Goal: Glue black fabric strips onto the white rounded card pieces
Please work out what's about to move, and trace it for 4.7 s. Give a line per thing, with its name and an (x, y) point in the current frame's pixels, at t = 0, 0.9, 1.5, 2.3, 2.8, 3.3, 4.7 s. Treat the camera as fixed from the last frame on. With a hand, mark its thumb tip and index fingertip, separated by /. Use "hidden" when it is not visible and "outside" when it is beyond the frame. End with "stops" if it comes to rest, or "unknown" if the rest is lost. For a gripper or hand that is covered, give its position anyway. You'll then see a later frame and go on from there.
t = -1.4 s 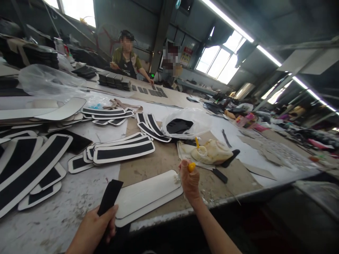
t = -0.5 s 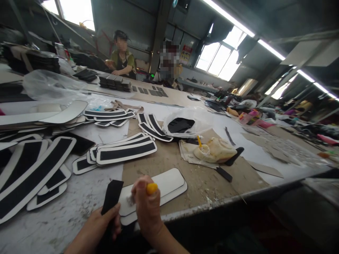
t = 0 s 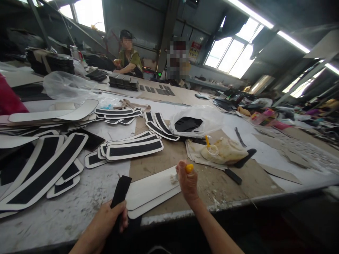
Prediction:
yellow-handled glue brush: (185, 171) (161, 229) (166, 226) (177, 200) (146, 177) (132, 178) (170, 173)
bunch of black fabric strips: (120, 198) (130, 228) (134, 227) (138, 240) (104, 197) (109, 190) (118, 187)
single black fabric strip: hidden hidden hidden (163, 209) (158, 190) (154, 189) (149, 185)
left hand: (130, 200)/(126, 218) (144, 227)/(143, 239) (146, 227)/(145, 234) (146, 248)/(150, 251) (120, 186)/(113, 205) (124, 185)/(119, 195) (129, 184)/(119, 203)
right hand: (180, 162)/(178, 171) (142, 216)/(144, 226) (149, 203)/(155, 219) (171, 176)/(170, 182) (140, 188)/(149, 189) (129, 188)/(137, 185) (166, 178)/(169, 179)

